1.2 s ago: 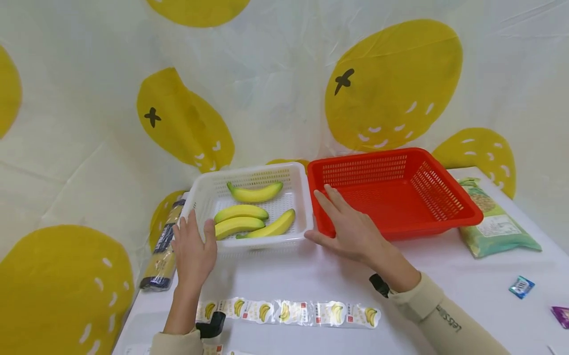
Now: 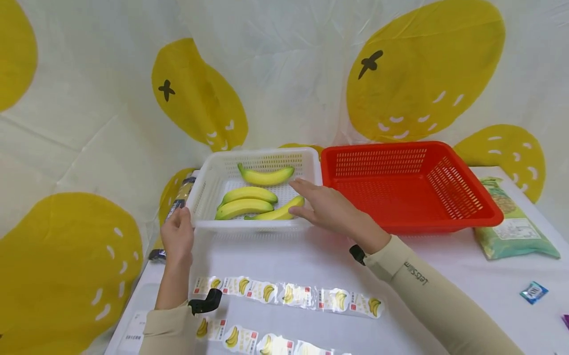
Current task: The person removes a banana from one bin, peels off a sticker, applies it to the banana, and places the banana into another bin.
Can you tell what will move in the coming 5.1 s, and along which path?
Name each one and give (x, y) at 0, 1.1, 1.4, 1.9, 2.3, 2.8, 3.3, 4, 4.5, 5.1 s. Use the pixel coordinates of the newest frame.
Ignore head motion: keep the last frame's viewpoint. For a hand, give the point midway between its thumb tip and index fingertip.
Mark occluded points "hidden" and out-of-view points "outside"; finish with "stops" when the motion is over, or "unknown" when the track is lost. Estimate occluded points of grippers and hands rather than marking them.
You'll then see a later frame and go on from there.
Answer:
yellow banana with green tips: (282, 212) (282, 212) (282, 212) (274, 212) (272, 213) (275, 214) (275, 214) (274, 212) (265, 204) (258, 200)
right hand: (296, 198) (288, 209) (284, 210) (278, 213) (275, 214) (276, 216) (275, 217) (271, 214) (267, 204) (262, 201)

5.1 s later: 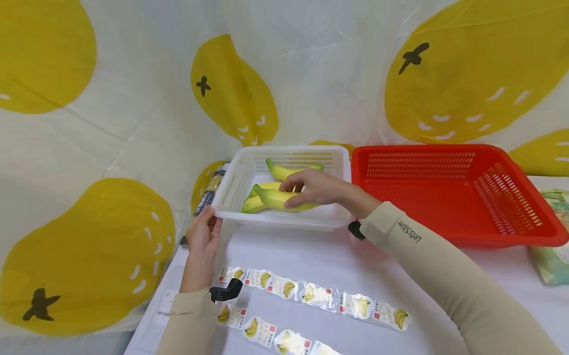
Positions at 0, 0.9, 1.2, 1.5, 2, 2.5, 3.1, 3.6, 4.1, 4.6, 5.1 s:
yellow banana with green tips: (284, 200) (285, 218) (292, 228) (304, 241) (332, 261) (346, 271) (350, 273) stops
left hand: (214, 206) (216, 205) (214, 206) (214, 206) (214, 205) (213, 204) (212, 204) (213, 204) (213, 204) (224, 229) (228, 271)
right hand: (288, 201) (291, 220) (299, 232) (309, 245) (337, 267) (352, 279) (356, 278) stops

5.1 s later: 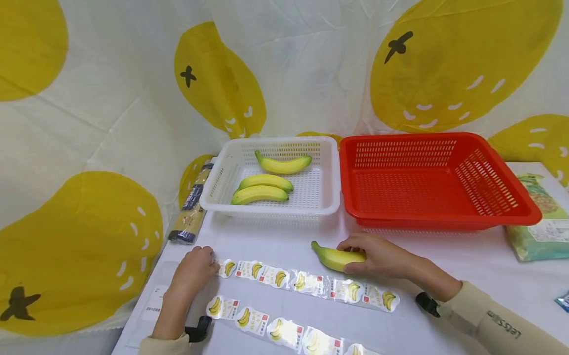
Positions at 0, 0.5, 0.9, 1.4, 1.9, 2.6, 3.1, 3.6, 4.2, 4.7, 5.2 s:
yellow banana with green tips: (341, 259) (342, 259) (342, 258) (354, 262) stops
strip of banana stickers: (297, 282) (299, 284) (311, 281) (315, 287) (315, 285) (309, 289) (308, 288) (309, 290) stops
white banana sticker: (225, 267) (225, 268) (235, 258) (267, 250) (273, 252) (267, 253) (274, 256) (289, 262) (298, 261) (307, 276) (314, 276)
left hand: (219, 264) (220, 265) (231, 251) (266, 237) (271, 232) (269, 265) (258, 253) (234, 248) (251, 266) (311, 265) (313, 269)
right hand: (347, 265) (346, 265) (331, 263) (290, 258) (292, 260) (288, 260) (290, 259) (306, 268) (318, 267) (322, 279) (330, 278)

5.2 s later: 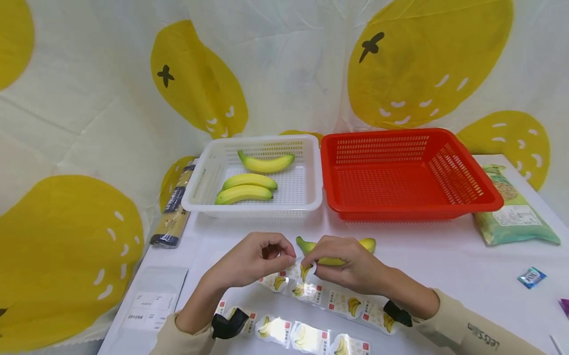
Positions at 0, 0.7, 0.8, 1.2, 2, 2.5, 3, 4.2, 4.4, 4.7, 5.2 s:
white banana sticker: (300, 269) (317, 255) (322, 256) (333, 254) stops
left hand: (298, 262) (317, 252) (322, 252) (326, 252) (325, 250) (329, 255) (326, 260) (335, 262) stops
right hand: (315, 270) (337, 258) (341, 258) (352, 253) (353, 252) (346, 260) (350, 260) (494, 173) (513, 174) (504, 189) (506, 190)

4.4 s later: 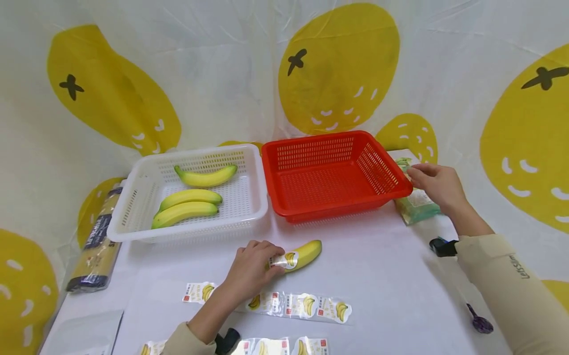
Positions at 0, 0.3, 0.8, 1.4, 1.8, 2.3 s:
yellow banana with green tips: (293, 258) (293, 259) (293, 257) (304, 260) (323, 235) (336, 180)
white banana sticker: (284, 259) (284, 260) (283, 258) (293, 262) (308, 237) (324, 181)
left hand: (290, 264) (289, 264) (288, 264) (299, 269) (315, 246) (330, 190)
right hand: (416, 166) (412, 177) stops

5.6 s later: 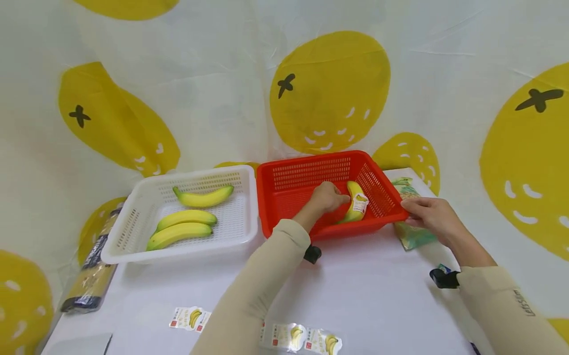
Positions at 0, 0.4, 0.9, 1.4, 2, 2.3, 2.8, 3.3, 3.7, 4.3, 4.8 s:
left hand: (350, 201) (345, 215) (207, 255) (101, 256) (107, 250) (108, 249) (107, 250) (107, 248) (109, 247) stops
right hand: (408, 202) (410, 202) (409, 203) (408, 203) (411, 203) (412, 202) (393, 180) (277, 182) (211, 211) (192, 226) (202, 228)

